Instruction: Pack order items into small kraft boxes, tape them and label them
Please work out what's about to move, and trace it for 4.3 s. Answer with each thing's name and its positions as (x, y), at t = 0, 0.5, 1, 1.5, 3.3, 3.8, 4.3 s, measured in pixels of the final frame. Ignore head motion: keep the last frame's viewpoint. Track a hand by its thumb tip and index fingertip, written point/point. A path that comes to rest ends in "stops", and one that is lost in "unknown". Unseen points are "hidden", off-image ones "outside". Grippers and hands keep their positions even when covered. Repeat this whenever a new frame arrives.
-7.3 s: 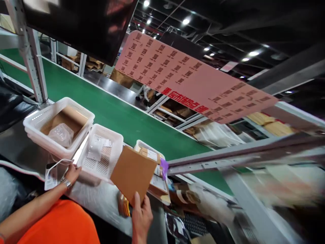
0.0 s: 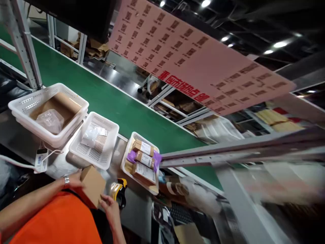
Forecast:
small kraft box: (92, 186) (82, 173) (82, 176) (85, 176) (92, 178) stops
small item in clear plastic bag: (90, 136) (90, 136) (92, 134) (86, 173) (88, 179) hidden hidden

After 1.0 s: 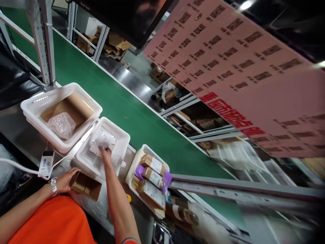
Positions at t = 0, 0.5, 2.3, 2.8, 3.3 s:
small kraft box: (86, 186) (89, 187) (96, 190) (95, 190) (93, 188)
small item in clear plastic bag: (101, 142) (90, 184) (92, 191) hidden hidden
left hand: (76, 189)/(84, 172) (79, 188)/(88, 173) (86, 187)/(89, 174) (89, 188)/(90, 179) (88, 179)/(88, 170)
right hand: (101, 149)/(102, 147) (98, 199)/(96, 182) (105, 202)/(107, 192) (102, 190)/(98, 187) (100, 194)/(99, 186)

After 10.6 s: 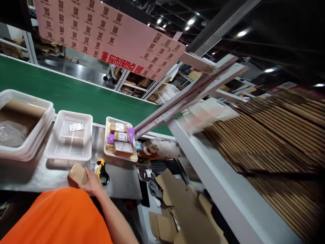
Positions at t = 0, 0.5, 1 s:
right hand: (79, 190)/(83, 169) (87, 186)/(90, 171) (87, 173)/(86, 173)

